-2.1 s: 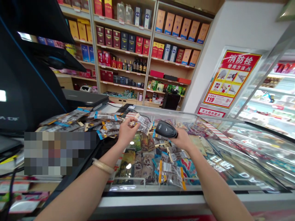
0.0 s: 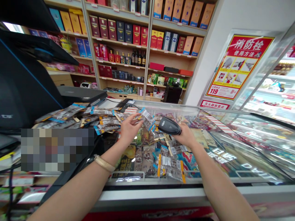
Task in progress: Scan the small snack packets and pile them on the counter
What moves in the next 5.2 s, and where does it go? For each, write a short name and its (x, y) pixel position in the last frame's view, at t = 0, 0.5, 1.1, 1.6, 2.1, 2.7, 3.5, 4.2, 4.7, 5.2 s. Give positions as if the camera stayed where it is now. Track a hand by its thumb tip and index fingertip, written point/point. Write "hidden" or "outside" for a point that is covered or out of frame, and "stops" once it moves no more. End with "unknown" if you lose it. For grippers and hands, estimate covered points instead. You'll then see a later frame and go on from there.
black handheld barcode scanner: (169, 126) (170, 125) (173, 122) (176, 119) (178, 117) (176, 118) (166, 126) (168, 125) (170, 123) (173, 121)
small snack packet with blue edges: hidden hidden hidden hidden hidden (163, 125) (149, 116) (131, 117) (121, 117) (121, 117)
left hand: (144, 121)/(141, 115) (139, 118)/(137, 111) (127, 119)/(123, 108) (154, 128)/(155, 122) (158, 114)/(158, 114) (157, 127)/(158, 122) (144, 119)/(138, 118) (127, 119)/(121, 108) (161, 138)/(162, 132) (158, 136)/(158, 128)
right hand: (173, 134)/(169, 129) (172, 133)/(170, 129) (174, 130)/(173, 127) (176, 127)/(176, 122) (178, 125)/(178, 121) (178, 125)/(178, 123) (169, 133)/(168, 129) (172, 133)/(170, 128) (172, 131)/(172, 126) (175, 129)/(173, 124)

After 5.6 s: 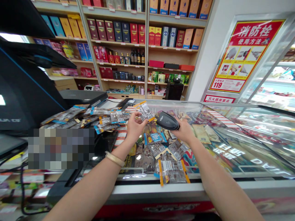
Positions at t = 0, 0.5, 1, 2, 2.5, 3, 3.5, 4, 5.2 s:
small snack packet with orange edges: (145, 112) (141, 110) (117, 114) hidden hidden hidden hidden hidden hidden
small snack packet with blue edges: (155, 138) (155, 138) (155, 138) (154, 130) (148, 118) (151, 118) (148, 115) (129, 106) hidden
left hand: (148, 120)/(142, 116) (145, 118)/(139, 112) (124, 114)/(120, 108) (152, 136)/(151, 127) (143, 118)/(143, 124) (145, 119)/(144, 125) (142, 116)/(142, 122) (128, 111)/(127, 113) (155, 149)/(153, 134)

